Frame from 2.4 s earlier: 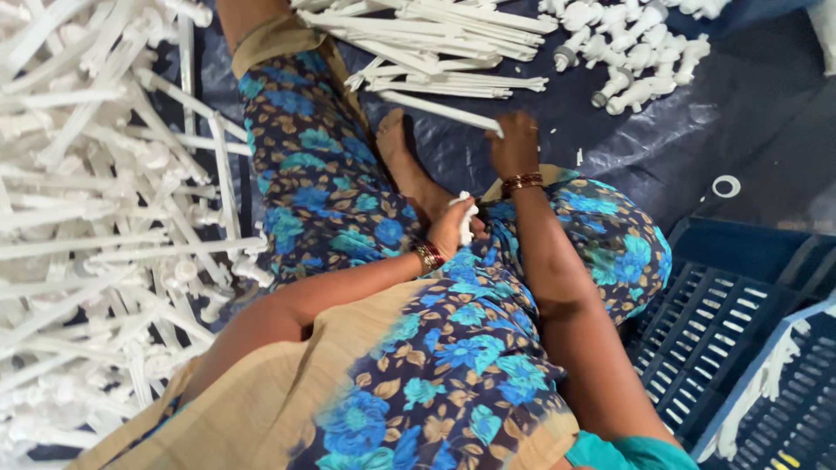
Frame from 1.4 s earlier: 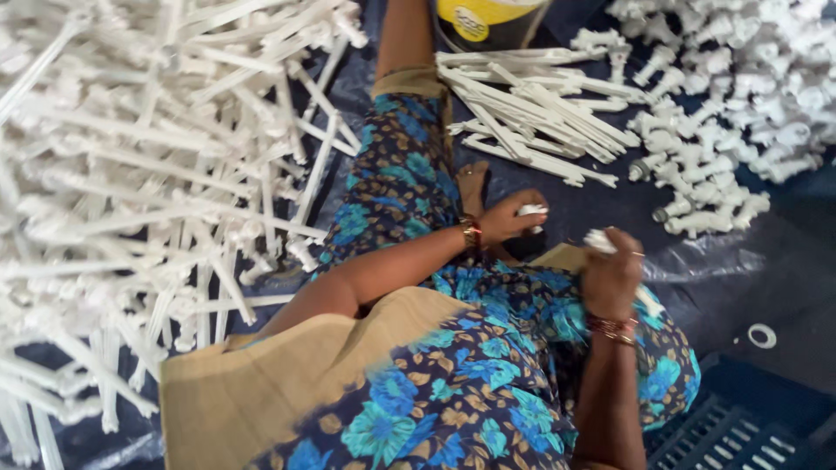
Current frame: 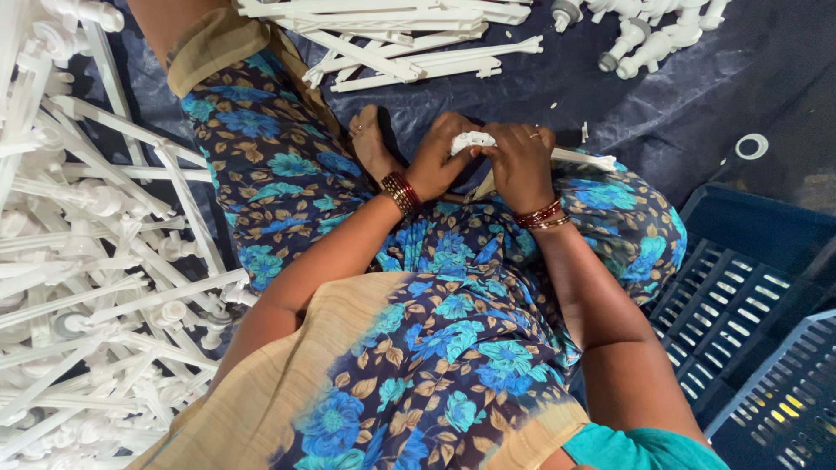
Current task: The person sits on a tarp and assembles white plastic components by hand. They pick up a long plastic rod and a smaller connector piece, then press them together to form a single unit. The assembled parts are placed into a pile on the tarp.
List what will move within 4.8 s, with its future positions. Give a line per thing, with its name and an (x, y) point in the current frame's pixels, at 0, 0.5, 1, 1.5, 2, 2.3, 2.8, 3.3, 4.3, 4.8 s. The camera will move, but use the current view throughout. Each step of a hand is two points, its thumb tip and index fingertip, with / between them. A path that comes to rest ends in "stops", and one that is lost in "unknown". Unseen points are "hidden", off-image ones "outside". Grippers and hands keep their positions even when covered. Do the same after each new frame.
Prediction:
long white plastic rod: (543, 151) (539, 152) (537, 150) (539, 150) (539, 151) (545, 149) (560, 144) (542, 70) (543, 68) (545, 75)
small white plastic connector: (464, 141) (462, 141) (464, 139) (464, 138) (465, 139) (465, 142) (467, 140) (446, 128) (448, 130) (453, 127)
left hand: (476, 147)/(477, 132) (478, 145)/(475, 129) (477, 144)/(475, 130) (481, 143)/(478, 128) (481, 146)/(477, 129) (479, 147)/(475, 131) (476, 137)/(476, 128) (440, 110)/(444, 110) (441, 109)/(447, 111) (446, 115)/(450, 114)
right hand: (486, 145)/(485, 129) (487, 144)/(486, 127) (487, 142)/(485, 126) (490, 142)/(487, 127) (491, 142)/(488, 129) (490, 145)/(488, 129) (486, 145)/(488, 123) (578, 118)/(595, 120) (472, 129)/(475, 125) (456, 130)/(461, 133)

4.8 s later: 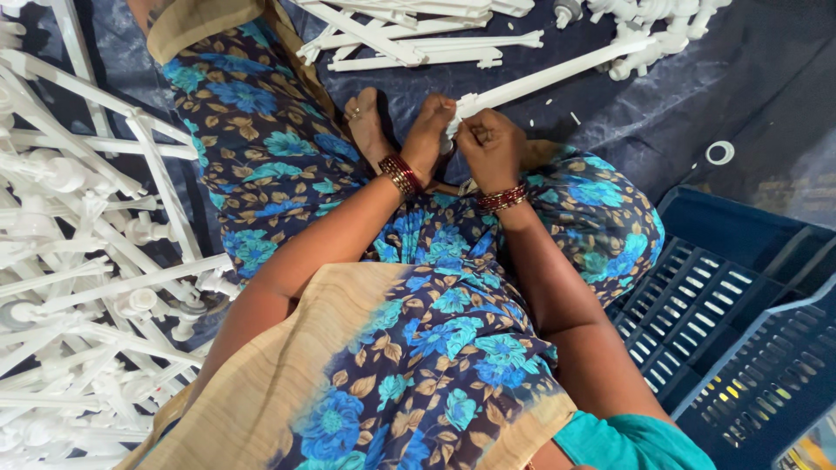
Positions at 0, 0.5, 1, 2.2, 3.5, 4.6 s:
long white plastic rod: (554, 74) (542, 77) (540, 82) (555, 91) (528, 126) hidden
left hand: (450, 108)/(453, 107) (460, 114)/(459, 103) (460, 116)/(458, 104) (464, 115)/(464, 108) (481, 117)/(458, 100) (425, 69)/(423, 69)
right hand: (461, 125)/(466, 128) (473, 123)/(470, 130) (466, 124)/(462, 128) (471, 124)/(466, 126) (499, 141)/(519, 120) (427, 60)/(429, 31)

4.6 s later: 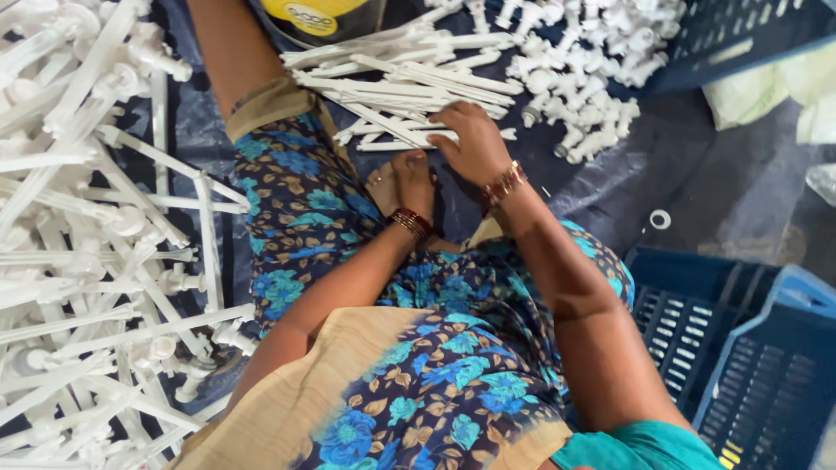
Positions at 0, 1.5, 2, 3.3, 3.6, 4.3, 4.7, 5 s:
yellow and black bucket: (321, 18) (321, 18) (321, 18) outside (274, 10) hidden hidden hidden
handful of small white pins: hidden hidden hidden hidden hidden (514, 158) (563, 207) (574, 207)
long white plastic rod: hidden hidden (438, 143) (416, 149) (417, 145) (429, 140) (546, 243) (557, 280)
left hand: (421, 157)/(419, 158) (460, 177)/(444, 139) (415, 181)/(409, 177) (428, 170)/(439, 177) (429, 169)/(438, 170) (447, 162)/(447, 165) (517, 262)/(518, 252) (510, 283)/(526, 265)
right hand: (430, 139)/(432, 121) (441, 184)/(444, 163) (409, 68)/(401, 54) (327, 23)/(308, 17) outside (538, 160)/(534, 147) (555, 210)/(558, 204) (584, 207)/(580, 202)

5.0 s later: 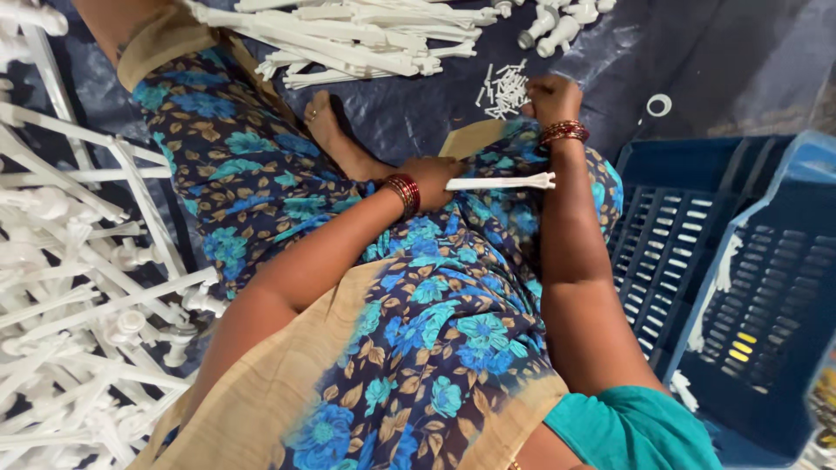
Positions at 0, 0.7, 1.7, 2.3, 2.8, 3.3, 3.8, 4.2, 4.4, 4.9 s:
long white plastic rod: (500, 183) (494, 156) (325, 4) (313, 7) (306, 11) (311, 11) (393, 20) (477, 107) (483, 132) (449, 19)
small white plastic connector: hidden hidden hidden hidden hidden hidden hidden (570, 31) (571, 34) (425, 122)
left hand: (448, 194)/(466, 171) (448, 186)/(449, 171) (371, 61)/(366, 48) (372, 62)/(372, 50) (366, 56)/(368, 54) (369, 56)/(369, 56) (423, 80)/(420, 79) (445, 160)/(433, 150) (435, 166)/(429, 160) (418, 110)/(418, 79)
right hand: (533, 91)/(529, 86) (469, 165)/(476, 162) (420, 87)/(425, 51) (405, 44)/(401, 26) (402, 14)/(415, 14) (406, 43)/(403, 47) (487, 73)/(481, 81) (556, 40)/(580, 43) (554, 39)/(565, 55) (441, 162)/(448, 132)

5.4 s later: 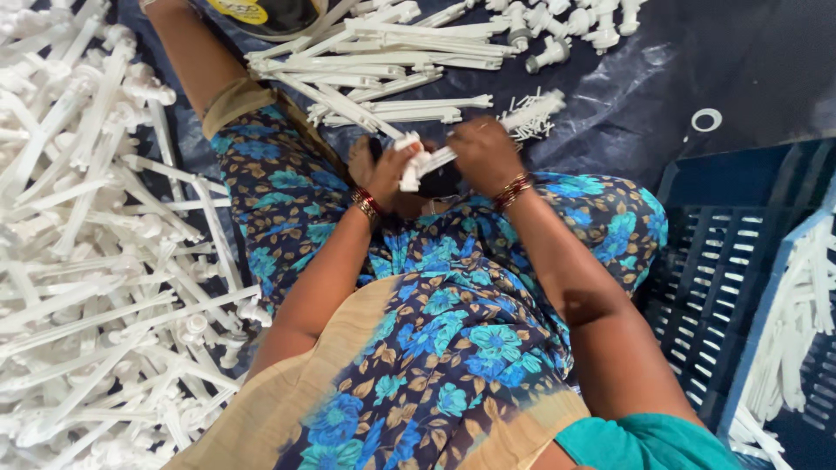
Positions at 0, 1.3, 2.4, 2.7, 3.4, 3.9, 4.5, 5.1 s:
long white plastic rod: (487, 133) (491, 142) (497, 134) (506, 123) (514, 63) (505, 55) stops
small white plastic connector: (410, 162) (422, 141) (428, 143) (430, 143) (431, 141) (430, 140) (430, 138) (425, 126)
left hand: (413, 147)/(418, 140) (437, 142)/(433, 126) (442, 143)/(437, 132) (443, 139)/(443, 132) (421, 115)/(437, 118) (419, 118)/(433, 117) stops
right hand: (453, 149)/(447, 145) (457, 146)/(460, 131) (466, 142)/(463, 129) (467, 137)/(465, 124) (440, 132)/(438, 122) (431, 131)/(432, 126) (434, 133)/(435, 134) (449, 135)/(447, 137)

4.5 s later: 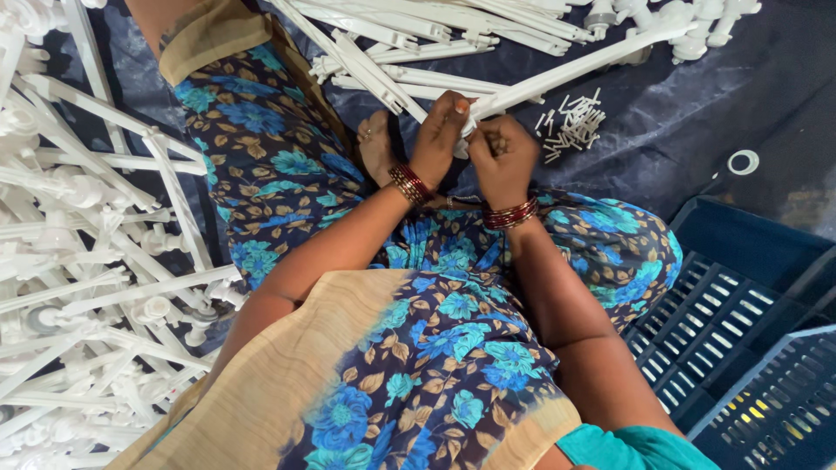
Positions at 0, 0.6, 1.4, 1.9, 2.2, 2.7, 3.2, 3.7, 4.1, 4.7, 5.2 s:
long white plastic rod: (581, 65) (582, 68) (547, 155) (547, 160) (543, 157) (526, 154) (533, 100) hidden hidden hidden hidden
small white plastic connector: (465, 131) (474, 124) (471, 128) (472, 131) (471, 132) (460, 133) (451, 76) hidden hidden hidden hidden
long white plastic rod: hidden hidden hidden hidden hidden hidden hidden (388, 90) outside (523, 63) (635, 79)
left hand: (463, 107)/(471, 112) (475, 116)/(477, 114) (483, 121)/(480, 121) (478, 119)/(476, 119) (484, 141)/(474, 118) (469, 144)/(466, 122) (369, 77)/(370, 67) (338, 82)/(353, 79) (353, 76)/(366, 73) (440, 95)/(450, 97) (461, 117)/(467, 103)
right hand: (477, 130)/(477, 132) (489, 134)/(487, 136) (468, 152)/(485, 118) (470, 147)/(484, 126) (478, 138)/(486, 119) (497, 157)/(503, 137) (580, 132)/(599, 130) (430, 138)/(435, 101) (586, 45)/(605, 38) (512, 128)/(527, 98) (561, 133)/(606, 95)

